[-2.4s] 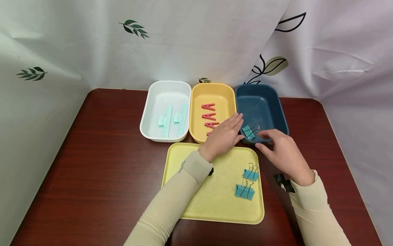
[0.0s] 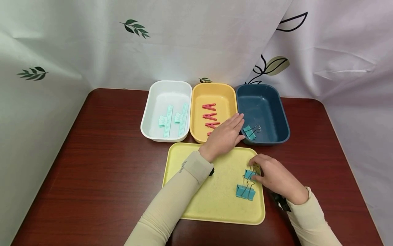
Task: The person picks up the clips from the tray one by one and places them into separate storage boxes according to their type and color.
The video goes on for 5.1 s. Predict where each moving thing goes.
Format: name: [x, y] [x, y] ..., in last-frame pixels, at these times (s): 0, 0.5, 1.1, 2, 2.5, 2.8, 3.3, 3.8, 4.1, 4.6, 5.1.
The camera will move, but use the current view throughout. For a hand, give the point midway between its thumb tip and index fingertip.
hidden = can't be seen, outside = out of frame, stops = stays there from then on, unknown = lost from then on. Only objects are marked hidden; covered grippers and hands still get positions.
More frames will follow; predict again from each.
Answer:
small teal binder clip: [251, 175] [250, 175] [250, 174] [249, 171] [247, 169] [248, 166] [249, 163] [251, 160] [252, 157] [254, 153] [256, 146]
right hand: [250, 174] [251, 177] [250, 176] [250, 172] [249, 171] [250, 168] [252, 164] [254, 160] [255, 158] [258, 154] [259, 145]

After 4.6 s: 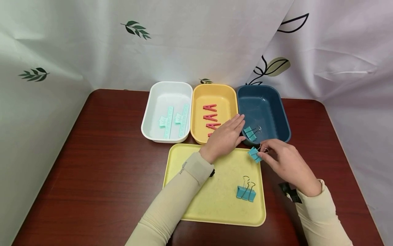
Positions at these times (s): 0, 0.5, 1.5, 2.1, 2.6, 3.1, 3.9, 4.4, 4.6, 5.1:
small teal binder clip: [255, 154] [257, 147] [257, 133] [256, 127] [255, 121] [255, 117] [251, 113] [249, 113] [248, 115] [247, 118]
right hand: [259, 155] [260, 146] [261, 131] [262, 125] [261, 118] [259, 114] [256, 111] [254, 112] [252, 112] [251, 115]

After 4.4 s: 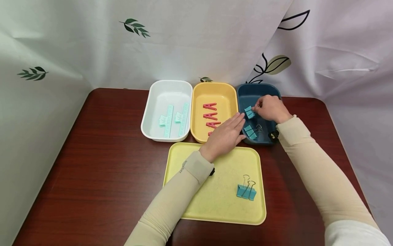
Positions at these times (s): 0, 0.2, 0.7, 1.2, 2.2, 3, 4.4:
right hand: [254, 110] [253, 111] [251, 114] [250, 115] [254, 111] [256, 115] [252, 150]

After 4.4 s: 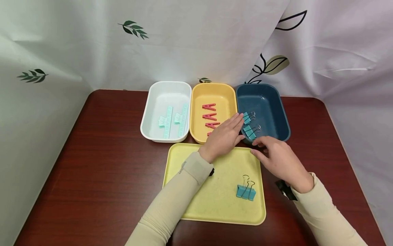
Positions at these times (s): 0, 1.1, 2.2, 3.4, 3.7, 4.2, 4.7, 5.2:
large teal binder clip: [246, 193] [246, 193] [246, 193] [245, 190] [244, 188] [246, 184] [247, 181] [250, 177]
right hand: [251, 150] [241, 175] [243, 192] [246, 193] [245, 190] [247, 185] [247, 179] [250, 171]

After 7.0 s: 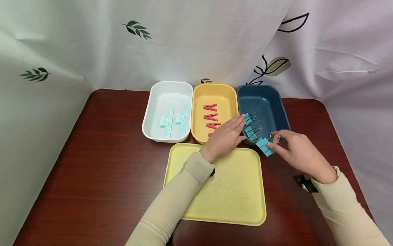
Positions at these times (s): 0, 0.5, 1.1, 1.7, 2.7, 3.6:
large teal binder clip: [265, 147] [268, 136] [269, 125] [267, 119] [263, 121] hidden
right hand: [270, 148] [273, 136] [275, 123] [273, 119] [269, 119] unknown

